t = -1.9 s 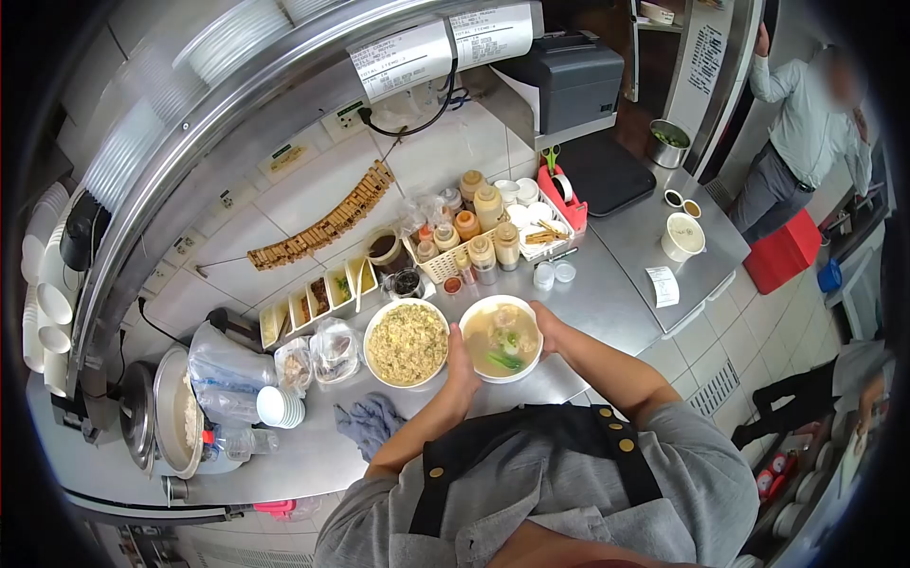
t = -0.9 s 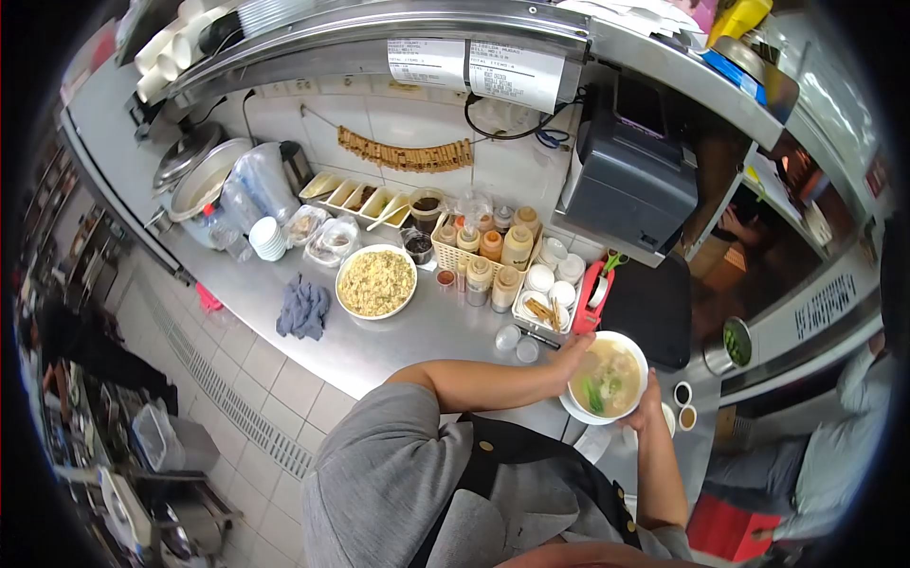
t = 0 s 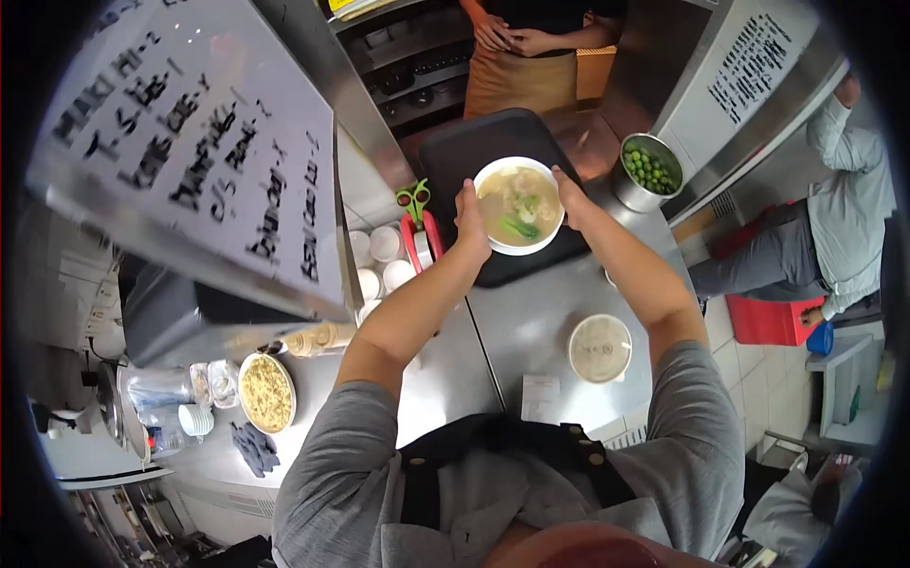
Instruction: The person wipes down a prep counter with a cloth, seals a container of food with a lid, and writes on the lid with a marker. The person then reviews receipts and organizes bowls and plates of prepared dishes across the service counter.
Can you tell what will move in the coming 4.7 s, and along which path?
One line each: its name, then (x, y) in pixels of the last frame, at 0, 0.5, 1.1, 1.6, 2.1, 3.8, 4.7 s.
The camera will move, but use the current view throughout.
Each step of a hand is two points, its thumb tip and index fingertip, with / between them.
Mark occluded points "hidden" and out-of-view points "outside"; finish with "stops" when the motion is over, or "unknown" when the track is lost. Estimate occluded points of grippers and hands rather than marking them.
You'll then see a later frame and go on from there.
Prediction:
white bowl of soup on a saucer: (518, 206) (507, 206) (447, 247) stops
short printed receipt: (71, 398) (71, 398) (71, 398) (71, 398) (71, 398) hidden (190, 423)
left hand: (465, 182)/(473, 185) (480, 212)/(466, 203) (203, 333)/(204, 331) (200, 285)/(208, 283) (193, 343)/(192, 344) outside (203, 442)/(182, 420)
right hand: (557, 165)/(536, 184) (543, 161)/(545, 172) (584, 327)/(619, 284) unknown

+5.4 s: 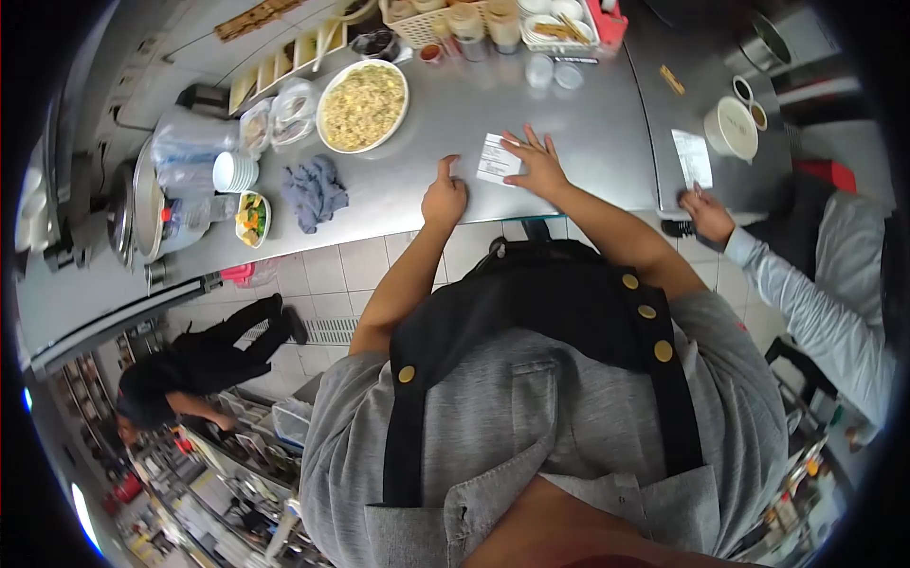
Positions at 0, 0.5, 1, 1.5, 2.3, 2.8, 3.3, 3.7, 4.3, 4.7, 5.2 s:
square white dish of vegetables and tofu: (252, 219) (252, 219) (252, 219) (252, 219) (252, 219) (259, 220) (456, 164) (495, 162) (496, 165) (509, 155) (531, 156)
blue-grey cloth: (314, 192) (314, 192) (314, 192) (314, 192) (314, 192) (314, 192) (314, 192) (314, 192) (313, 189) (364, 170) (387, 168)
short printed receipt: (499, 159) (500, 157) (459, 104) hidden hidden hidden hidden hidden hidden hidden hidden
left hand: (461, 183)/(460, 160) (496, 201)/(502, 176) (414, 186)/(397, 163) (412, 215)/(405, 198) (256, 252)/(254, 257) (259, 250)/(252, 241) (413, 173)/(423, 145) (394, 172)/(390, 154) (365, 184)/(365, 176) (434, 122)/(435, 116) (476, 114)/(475, 114)
right hand: (508, 183)/(502, 142) (510, 187)/(503, 142) (485, 117)/(455, 95) unknown

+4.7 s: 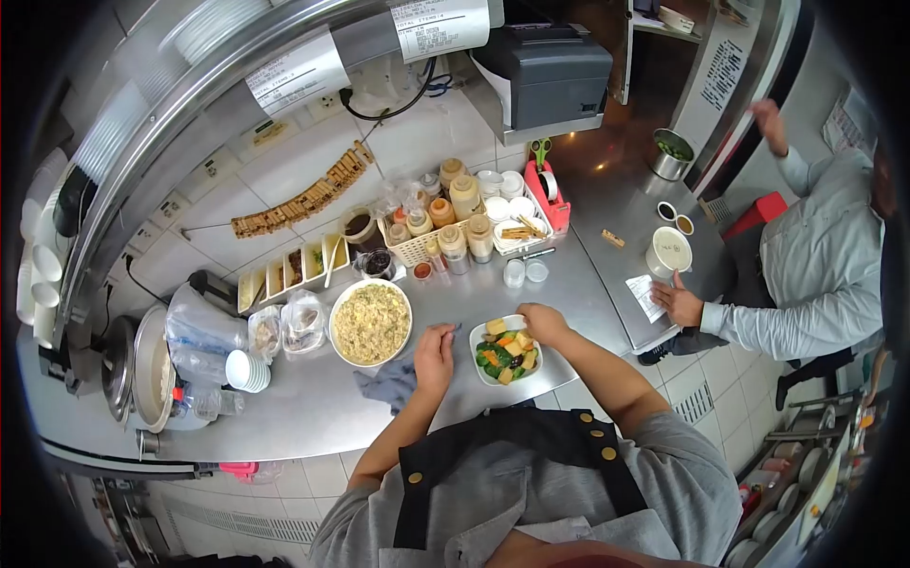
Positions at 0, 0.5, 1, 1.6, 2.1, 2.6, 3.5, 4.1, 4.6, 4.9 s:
square white dish of vegetables and tofu: (506, 351) (522, 347) (521, 351) (523, 350) (523, 351) (527, 351) (527, 348) stops
blue-grey cloth: (392, 381) (403, 377) (421, 354) (431, 357) (426, 357) (430, 357) (432, 360) stops
left hand: (451, 336)/(451, 331) (472, 321)/(472, 322) (523, 309)/(518, 308) (498, 328)/(492, 328) (492, 354)/(482, 341) (491, 357)/(490, 354) (485, 341)/(480, 337) (496, 326)/(492, 323) (477, 339)/(477, 336) (486, 348)/(483, 346)
right hand: (527, 324)/(521, 317) (542, 315)/(541, 316) (532, 317)/(531, 315) (539, 319)/(537, 318) (536, 318)/(531, 315) (547, 323)/(542, 323) (554, 327)/(550, 329) (533, 310)/(532, 311) (556, 337)/(546, 334) (553, 350)/(546, 345)

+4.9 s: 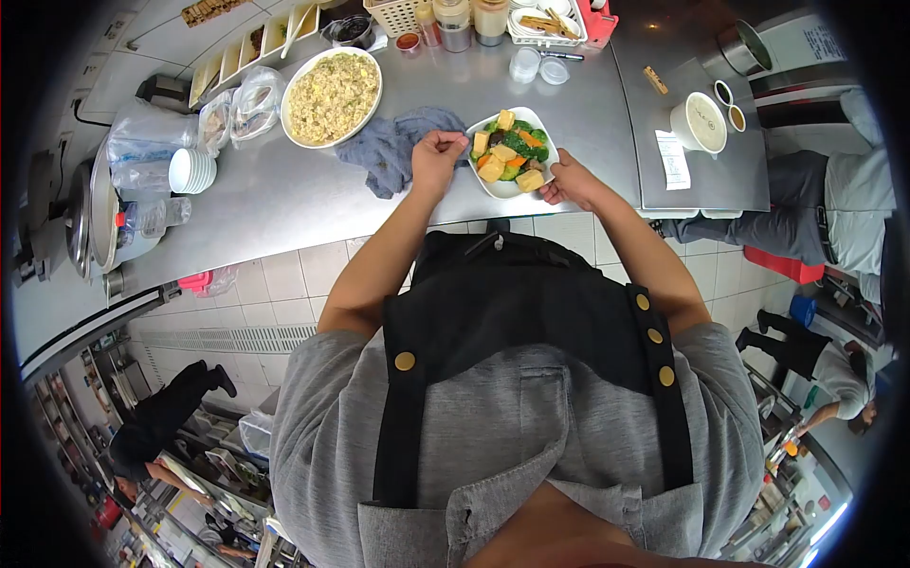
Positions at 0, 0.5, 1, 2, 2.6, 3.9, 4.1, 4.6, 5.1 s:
large white bowl of fried rice: (331, 97) (331, 97) (331, 97) (331, 97) (331, 97) (422, 100) (579, 61) (677, 9) (648, 8)
square white dish of vegetables and tofu: (510, 153) (507, 139) (507, 137) (456, 120) (449, 96) (679, 115) (718, 72) (701, 43) (690, 39)
blue-grey cloth: (394, 148) (399, 155) (393, 150) (387, 161) (273, 180) (214, 219) stops
left hand: (466, 142)/(464, 138) (463, 174)/(461, 171) (438, 156)/(435, 140) (366, 138)/(373, 117) (289, 204)/(281, 174) (373, 142)/(367, 121) (527, 84)/(513, 67) (659, 21)/(646, 12) (638, 28)/(623, 27)
right hand: (551, 168)/(543, 160) (536, 164)/(533, 159) (540, 161)/(534, 157) (502, 133)/(487, 119) (472, 121)/(465, 109) (714, 153)/(700, 144) (747, 105)/(737, 99) (720, 60)/(713, 59) (711, 53)/(705, 52)

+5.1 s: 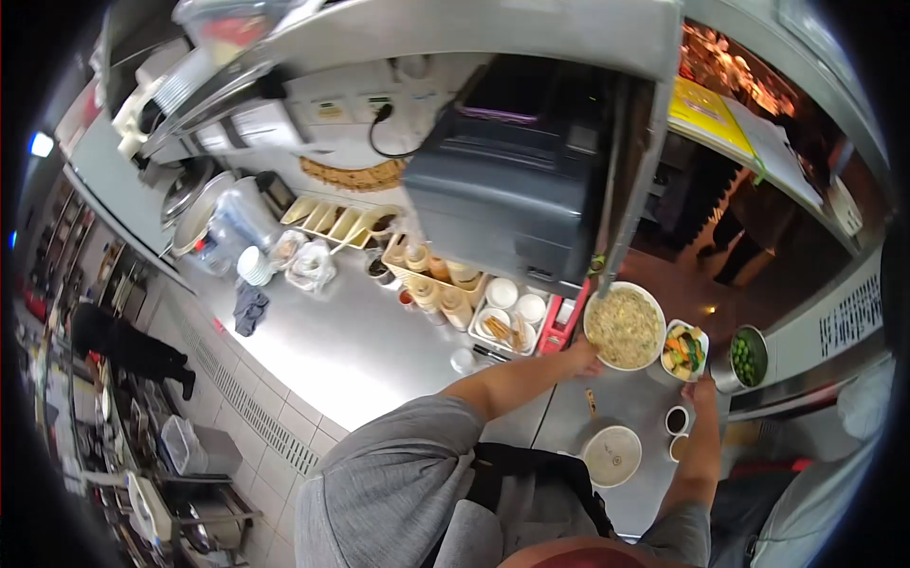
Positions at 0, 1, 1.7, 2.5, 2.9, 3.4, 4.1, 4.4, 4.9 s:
large white bowl of fried rice: (623, 327) (524, 334) stops
wooden clothespin: hidden hidden hidden (509, 333) (499, 323) (511, 306) (518, 311) (521, 313) (525, 316)
left hand: (601, 348)/(593, 341) (331, 263)/(340, 253) (341, 286)/(357, 280) (345, 351)/(345, 354) (351, 348)/(351, 351) (366, 354)/(366, 356) (371, 359)/(373, 362) (369, 356)/(371, 359) (385, 358)/(387, 362)
right hand: (695, 371)/(692, 368) (467, 327)/(476, 342) (270, 179)/(307, 106) (513, 355)/(518, 345) (506, 335)/(511, 327) (520, 313)/(525, 311) (514, 318)/(520, 317) (517, 318)/(520, 312) (551, 311)/(552, 306)

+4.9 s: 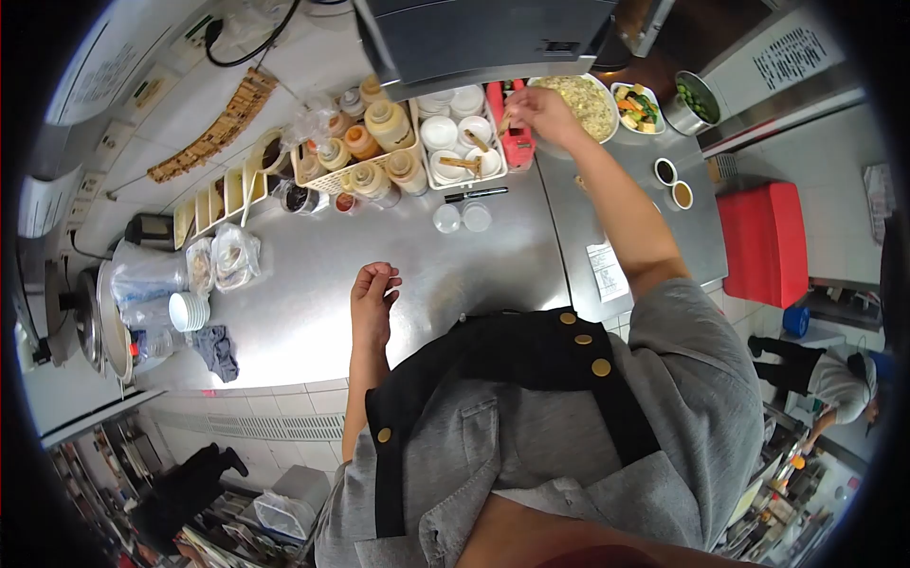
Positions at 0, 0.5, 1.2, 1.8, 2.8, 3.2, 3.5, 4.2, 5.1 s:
longer printed receipt: (102, 68) (102, 68) (302, 61) (436, 288) (434, 289) (431, 283) (429, 278) (183, 120) (189, 11)
wooden clothespin: (505, 124) (590, 141) hidden hidden hidden hidden (546, 140) stops
left hand: (383, 267)/(386, 269) (400, 269)/(402, 267) (248, 168)/(176, 138) (403, 326)/(399, 302) (434, 334)/(436, 307) (390, 322)/(381, 299) (418, 295)/(404, 275) (86, 291)/(70, 266) (452, 283)/(448, 267)
right hand: (511, 115)/(507, 110) (593, 145)/(592, 136) (418, 338)/(395, 305) (445, 321)/(431, 290) (446, 321)/(431, 286) unknown

